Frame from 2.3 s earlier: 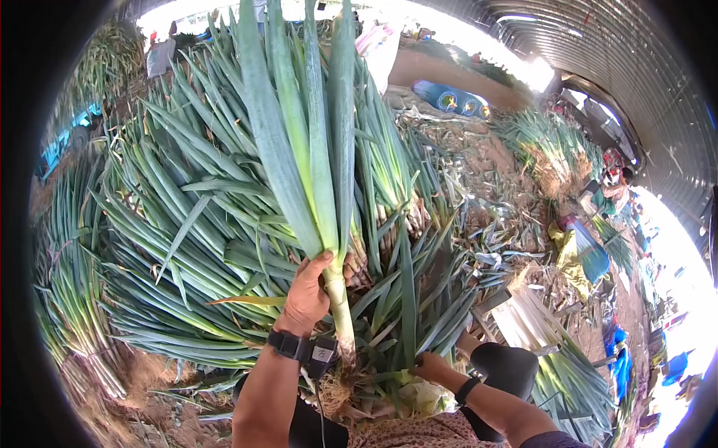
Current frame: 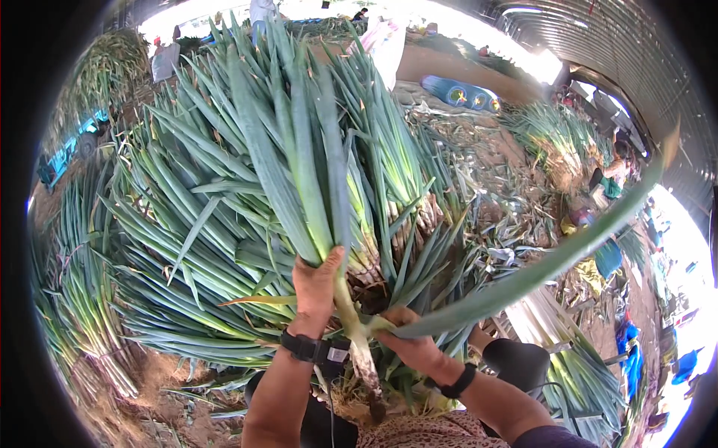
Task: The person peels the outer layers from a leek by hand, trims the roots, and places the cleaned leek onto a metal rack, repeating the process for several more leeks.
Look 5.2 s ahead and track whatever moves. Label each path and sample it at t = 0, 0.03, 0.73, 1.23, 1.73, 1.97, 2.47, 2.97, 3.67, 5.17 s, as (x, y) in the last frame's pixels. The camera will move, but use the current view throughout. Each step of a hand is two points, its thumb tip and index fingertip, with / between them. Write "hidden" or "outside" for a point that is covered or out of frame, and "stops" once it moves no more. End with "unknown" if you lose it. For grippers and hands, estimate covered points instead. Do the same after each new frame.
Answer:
thick leek: (322, 237) (318, 235) (409, 229) (357, 243) (337, 235) (331, 234) (295, 230) (323, 261) (344, 237) (304, 221)
broad outer leek leaf: hidden hidden hidden (294, 192) (245, 208) (238, 212) (207, 221) (208, 217) hidden hidden
left hand: (340, 251)/(326, 243) (336, 249)/(322, 240) (347, 256)/(375, 235) (358, 265)/(361, 250) (340, 248)/(327, 233) (336, 244)/(320, 230) (304, 234)/(287, 225) (246, 236)/(253, 223) (354, 261)/(364, 258) (314, 234)/(321, 222)
right hand: (377, 335)/(382, 324) (385, 342)/(390, 332) (384, 334)/(379, 311) (368, 319)/(372, 303) (362, 324)/(363, 317) (363, 334)/(362, 326) (396, 382)/(400, 356) (362, 368)/(360, 357) (370, 321)/(378, 304) (363, 330)/(370, 317)

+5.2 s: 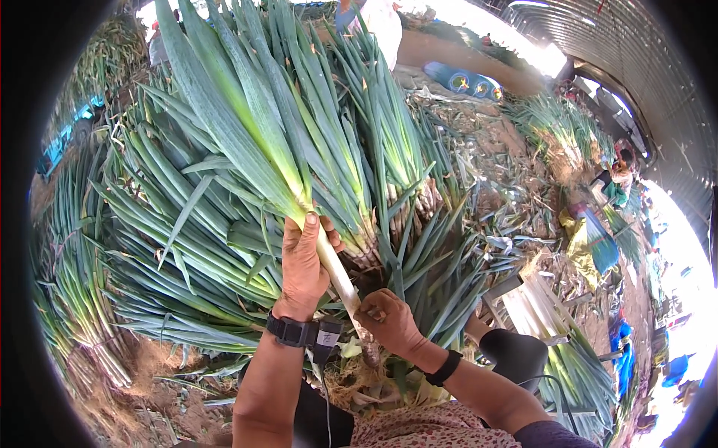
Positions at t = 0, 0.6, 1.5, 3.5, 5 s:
thick leek: (296, 204) (296, 210) (299, 213) (287, 205) (235, 226)
left hand: (307, 217)/(314, 205) (316, 220)/(312, 218) (318, 220)/(312, 215) (296, 211)/(303, 204) (267, 246)/(258, 242)
right hand: (356, 318)/(363, 305) (344, 293)/(352, 281) (348, 295)/(353, 288) (384, 288)/(379, 285) (373, 368)/(371, 361)

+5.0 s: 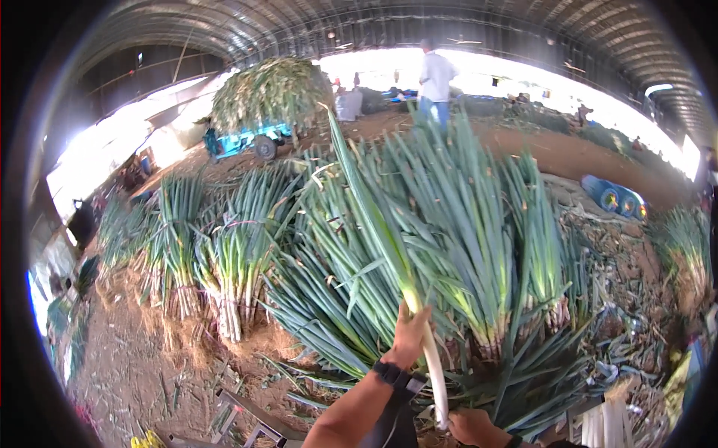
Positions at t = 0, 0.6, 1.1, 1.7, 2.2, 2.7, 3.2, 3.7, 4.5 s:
thick leek: (408, 286) (412, 295) (395, 260) (343, 250) (364, 249) (372, 255) (373, 260) (395, 265) (608, 331)
left hand: (427, 306)/(421, 302) (417, 301)/(415, 308) (420, 283)/(423, 284) (369, 260)/(373, 263) (403, 294)/(400, 291) (424, 315)/(425, 307) (431, 358)/(433, 358) (444, 379)/(456, 380) (559, 396)/(554, 396)
right hand: (452, 425)/(453, 419) (487, 439)/(489, 439) (496, 420)/(497, 391) (499, 447)/(493, 442) (428, 416)/(435, 408) (426, 416)/(432, 412) (429, 417)/(432, 412) (440, 416)/(429, 417) (580, 372)/(574, 357)

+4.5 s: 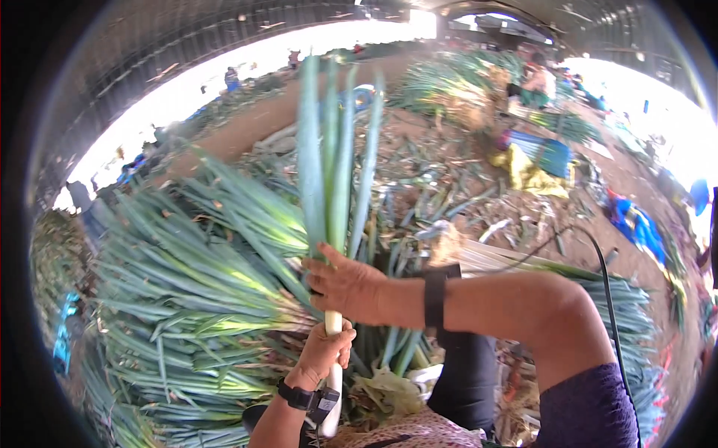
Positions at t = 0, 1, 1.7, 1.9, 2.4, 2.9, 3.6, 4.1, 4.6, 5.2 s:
thick leek: (332, 246) (541, 265) (529, 269) (538, 265) stops
left hand: (353, 333)/(350, 336) (311, 394)/(302, 387) (324, 385)/(316, 383) (339, 381)/(333, 381) (319, 359)/(318, 358) (366, 368)/(369, 369) (336, 337)/(337, 336) (350, 360)/(348, 359) (410, 364)/(405, 363) (294, 300)/(311, 307)
right hand: (346, 300)/(326, 296) (549, 278)/(550, 268) (542, 283)/(546, 260) (548, 269)/(551, 249) (414, 262)/(407, 263) (396, 268)/(392, 268) (366, 339)/(364, 330) (363, 306)/(360, 302) (338, 332)/(338, 328) (352, 335)/(356, 331)

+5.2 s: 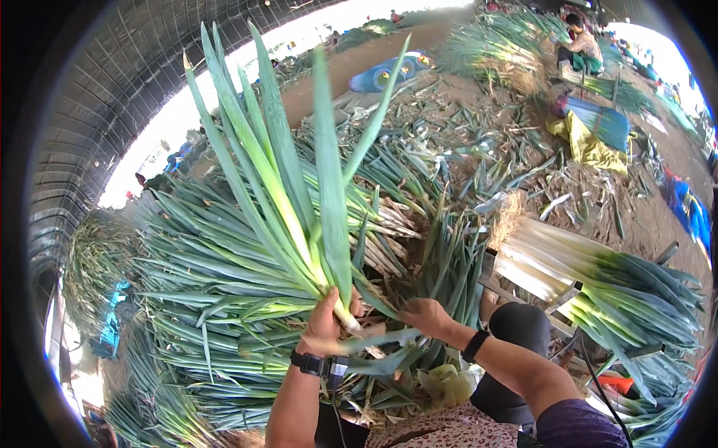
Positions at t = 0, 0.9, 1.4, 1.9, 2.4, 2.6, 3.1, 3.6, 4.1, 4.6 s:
slender leek: (314, 269) (302, 318) (326, 320) (309, 309) (315, 307) (306, 303) (284, 298) (280, 312) (293, 315) (267, 323)
narrow outer leek leaf: hidden hidden hidden (277, 224) (286, 219) (306, 210) (332, 219) hidden hidden hidden
left hand: (334, 288)/(353, 293) (284, 325)/(315, 320) (312, 330)/(335, 322) (305, 315)/(307, 305) (324, 326)/(319, 310) (320, 317)/(312, 306) (305, 310)/(297, 313) (299, 317)/(296, 316) (301, 319)/(300, 311) (282, 318)/(282, 306)
right hand: (398, 320)/(403, 315) (359, 346)/(355, 330) (383, 278)/(387, 270) (350, 380)/(351, 372) (329, 350)/(330, 325) (328, 350)/(330, 329) (344, 368)/(341, 355) (327, 365)/(330, 340) (320, 351)/(325, 348) (332, 378)/(326, 376)

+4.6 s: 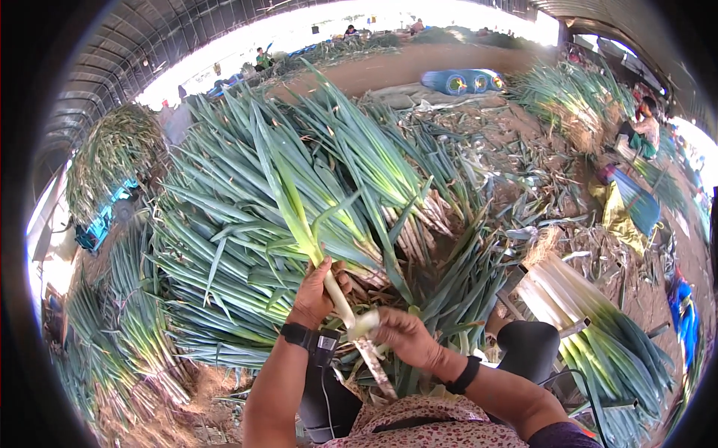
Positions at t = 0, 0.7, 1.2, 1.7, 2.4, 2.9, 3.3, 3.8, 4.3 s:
slender leek: (316, 258) (181, 270) (224, 284) (209, 292) (211, 294) (213, 299) (178, 305) (217, 303) (215, 318)
left hand: (328, 259)/(329, 249) (186, 256)/(186, 262) (253, 315)/(273, 307) (236, 310)/(248, 306) (253, 325)/(259, 319) (254, 332)/(266, 333) (208, 317)/(232, 328) (231, 304)/(245, 306) (217, 318)/(228, 328)
right hand: (372, 332)/(366, 329) (383, 369)/(382, 345) (340, 386)/(334, 383) (345, 383)/(343, 375) (337, 387)/(336, 381) (340, 381)/(341, 378) (392, 391)/(389, 384) (336, 388)/(345, 380) (346, 370)/(346, 389)

